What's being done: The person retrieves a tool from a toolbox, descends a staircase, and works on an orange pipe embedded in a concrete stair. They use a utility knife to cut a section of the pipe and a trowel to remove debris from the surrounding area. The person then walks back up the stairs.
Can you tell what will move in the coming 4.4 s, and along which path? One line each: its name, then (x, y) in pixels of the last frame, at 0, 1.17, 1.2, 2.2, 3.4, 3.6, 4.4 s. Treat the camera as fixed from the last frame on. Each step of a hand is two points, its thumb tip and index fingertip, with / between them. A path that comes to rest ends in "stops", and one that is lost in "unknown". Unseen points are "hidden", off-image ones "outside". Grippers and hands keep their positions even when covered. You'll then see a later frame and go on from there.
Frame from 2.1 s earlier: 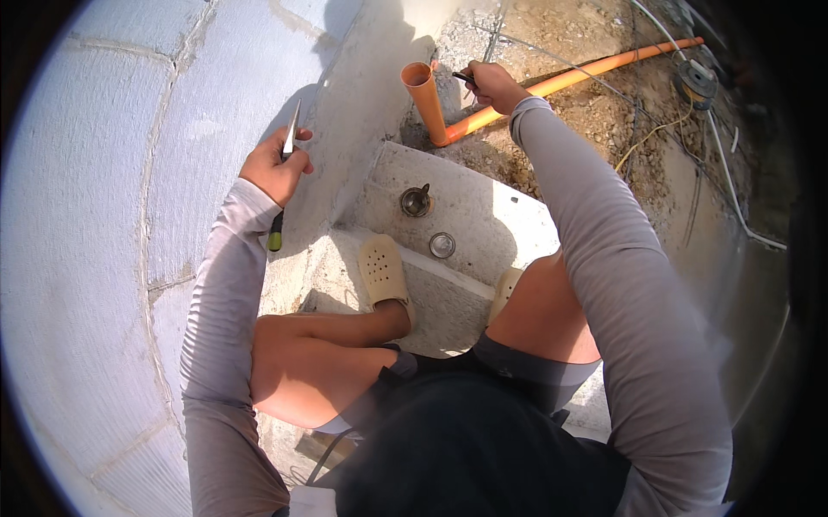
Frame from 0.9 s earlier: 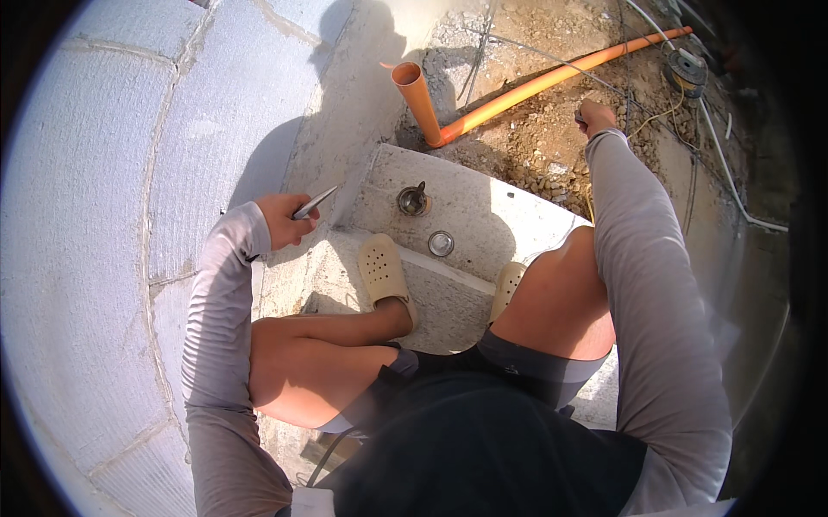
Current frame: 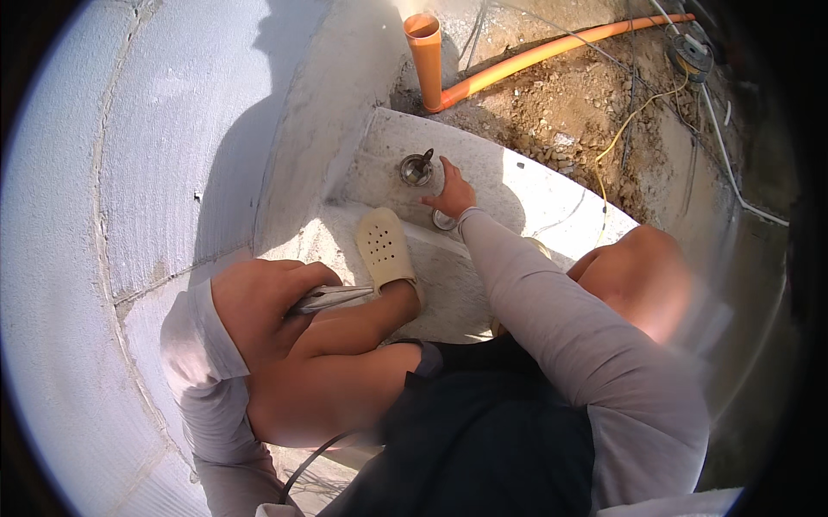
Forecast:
green and black long-nose pliers: (305, 301) (305, 237) (298, 242) (311, 265) (304, 248) (304, 242) (280, 236)
small metal can with applicator: (415, 171) (640, 286) (637, 286) hidden (618, 288) stops
round metal can lid: (444, 220) (444, 220) (444, 220) (444, 220) (628, 175) (670, 246) (620, 285)
left hand: (306, 314)/(329, 289) (306, 267)/(308, 246) (301, 270)/(303, 250) (306, 285)/(314, 275) (301, 273)/(316, 257) (302, 270)/(314, 253) (280, 267)/(288, 248)
right hand: (422, 203)/(443, 162) (623, 272)/(639, 288) (621, 272)/(635, 290) (489, 223)/(464, 189) (618, 192)/(616, 158) (653, 243)/(668, 232) (606, 291)/(623, 292)

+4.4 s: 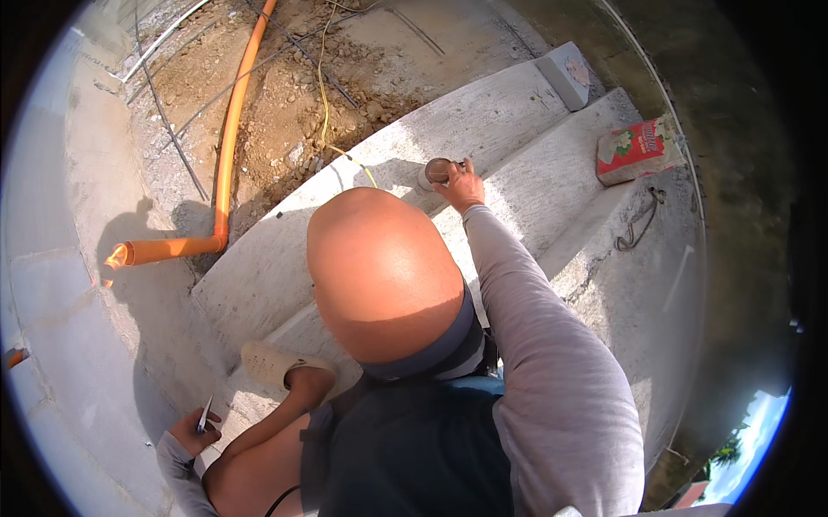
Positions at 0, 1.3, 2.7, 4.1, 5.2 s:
green and black long-nose pliers: (202, 424) (274, 437) hidden (236, 399) (224, 398)
small black lighter: hidden hidden (335, 72) (308, 154) (295, 150)
left hand: (218, 438)/(214, 425) (267, 450)/(260, 435) (240, 428)/(234, 412) (239, 425)/(241, 409) (230, 411)/(229, 396)
right hand: (436, 187)/(451, 168) (319, 60)/(334, 60) (334, 86)/(351, 81) (305, 169)/(322, 162) (295, 165)/(309, 158)

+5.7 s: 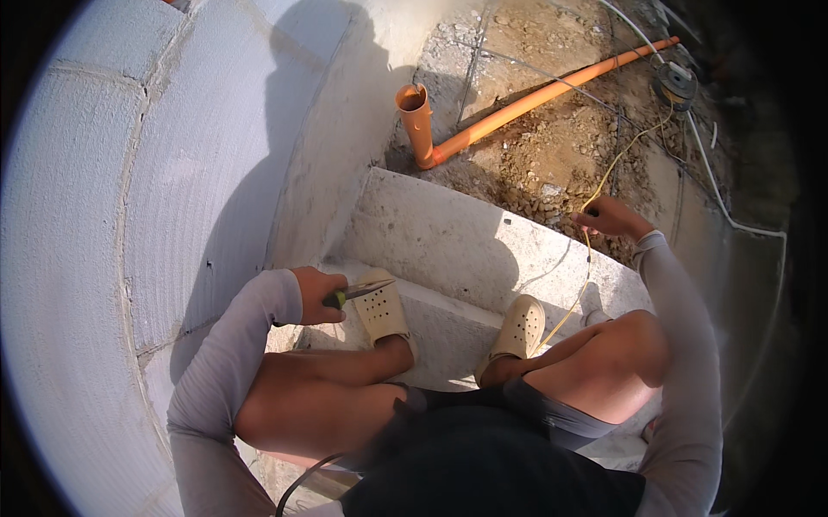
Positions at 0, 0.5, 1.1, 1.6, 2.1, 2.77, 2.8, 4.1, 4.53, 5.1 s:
green and black long-nose pliers: (340, 297) (367, 231) (364, 227) (357, 238) (346, 282) (391, 317) (389, 321) (430, 321) (411, 303) (370, 282)
small black lighter: (591, 212) (517, 224) (385, 248) (375, 268) hidden hidden hidden hidden hidden hidden
left hand: (345, 317)/(338, 295) (383, 224)/(373, 229) (381, 229)/(373, 229) (377, 242)/(365, 239) (349, 301)/(353, 293) (385, 340)/(387, 316) (384, 343)/(386, 318) (419, 336)/(409, 318) (419, 311)/(420, 288) (352, 301)/(365, 271)
right hand: (574, 217)/(587, 227) (396, 275)/(406, 239) (370, 265)/(378, 252) (358, 287)/(374, 272) (617, 243)/(620, 242) (527, 388)/(530, 385) (529, 382)/(532, 379) (559, 301)/(543, 313) (549, 302)/(534, 314) (544, 322)/(531, 335)

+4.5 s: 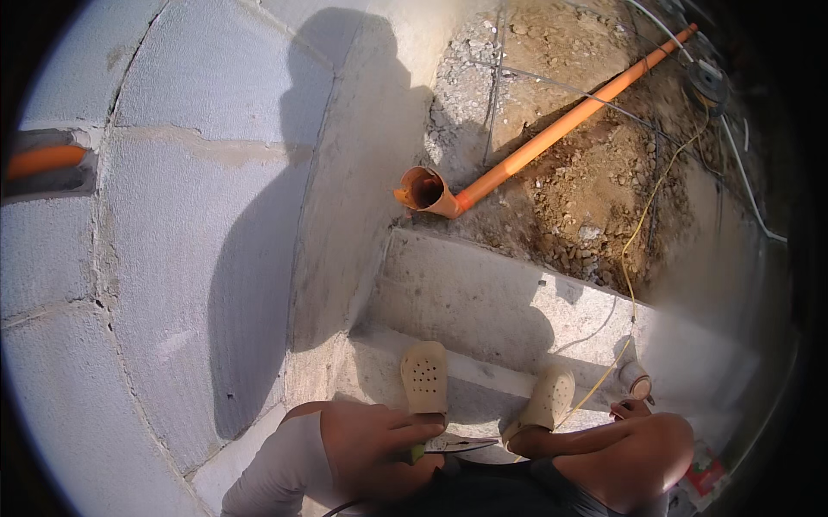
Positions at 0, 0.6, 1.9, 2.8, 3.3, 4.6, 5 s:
green and black long-nose pliers: (424, 451) (389, 411) hidden hidden outside hidden (723, 144)
left hand: (429, 466)/(436, 428) (370, 433)/(384, 398) (557, 120)/(541, 118) unknown
right hand: (571, 419)/(553, 433) (568, 421)/(553, 433) (786, 245)/(783, 250) unknown

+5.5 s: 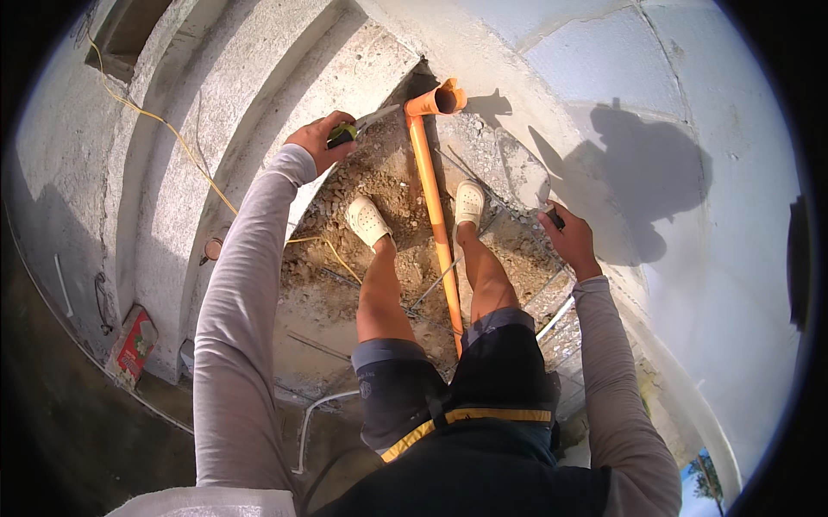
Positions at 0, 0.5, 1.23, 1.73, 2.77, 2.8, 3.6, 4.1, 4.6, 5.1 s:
green and black long-nose pliers: (349, 129) (374, 116) (387, 113) (389, 115) (379, 124) (378, 124) (388, 112) stops
cement-stained masonry trowel: (533, 185) (520, 162) (514, 134) (501, 127) (504, 121) (503, 120) (499, 119) (503, 125) (503, 118) (480, 88)
left hand: (354, 147)/(351, 124) (372, 130)/(377, 107) (379, 125)/(387, 104) (383, 127)/(389, 106) (370, 135)/(379, 112) (370, 134)/(379, 111) (379, 121)/(391, 102) (377, 126)/(390, 106) stops
right hand: (541, 217)/(552, 205) (533, 186)/(538, 169) (534, 167)/(537, 144) (532, 157)/(533, 134) (535, 147)/(534, 124) (535, 146)/(535, 124) (532, 147)/(533, 129) (535, 152)/(536, 134) (539, 143)/(542, 123) (506, 112)/(518, 94)

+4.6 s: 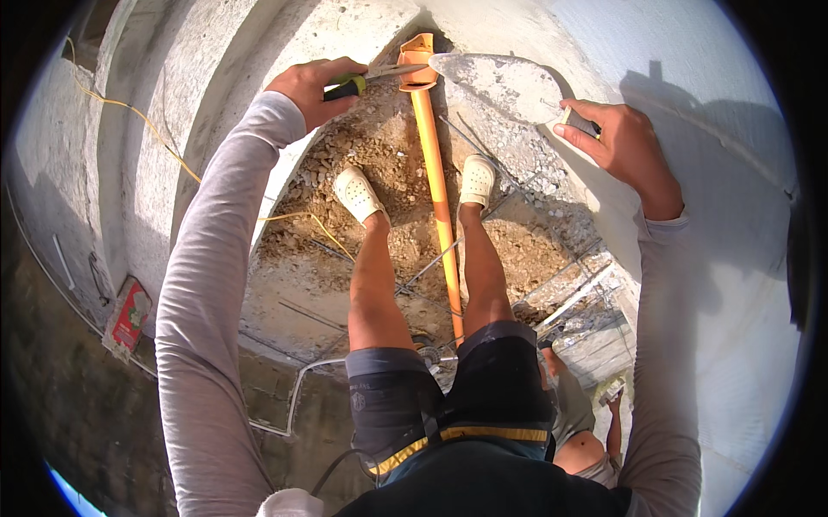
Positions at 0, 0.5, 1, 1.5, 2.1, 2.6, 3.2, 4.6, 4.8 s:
green and black long-nose pliers: (358, 83) (354, 83) (343, 88) (353, 76) (355, 78) (354, 82) (327, 88) (363, 88) (364, 89)
cement-stained masonry trowel: (517, 90) (486, 48) (475, 49) (486, 66) (491, 159) (475, 126) (461, 132) (471, 157) (465, 199)
left hand: (349, 97)/(364, 69) (347, 100)/(359, 71) (338, 104)/(350, 73) (343, 94)/(360, 64) (347, 96)/(362, 68) (347, 100)/(361, 71) (327, 107)/(334, 74) (355, 105)/(365, 74) (355, 109)/(364, 77)
right hand: (563, 132)/(571, 104) (521, 83)/(542, 61) (536, 86)/(539, 51) (537, 109)/(544, 81) (514, 215)/(527, 184) (496, 184)/(510, 156) (481, 195)/(494, 178) (465, 215)/(477, 202) (461, 244)/(478, 224)

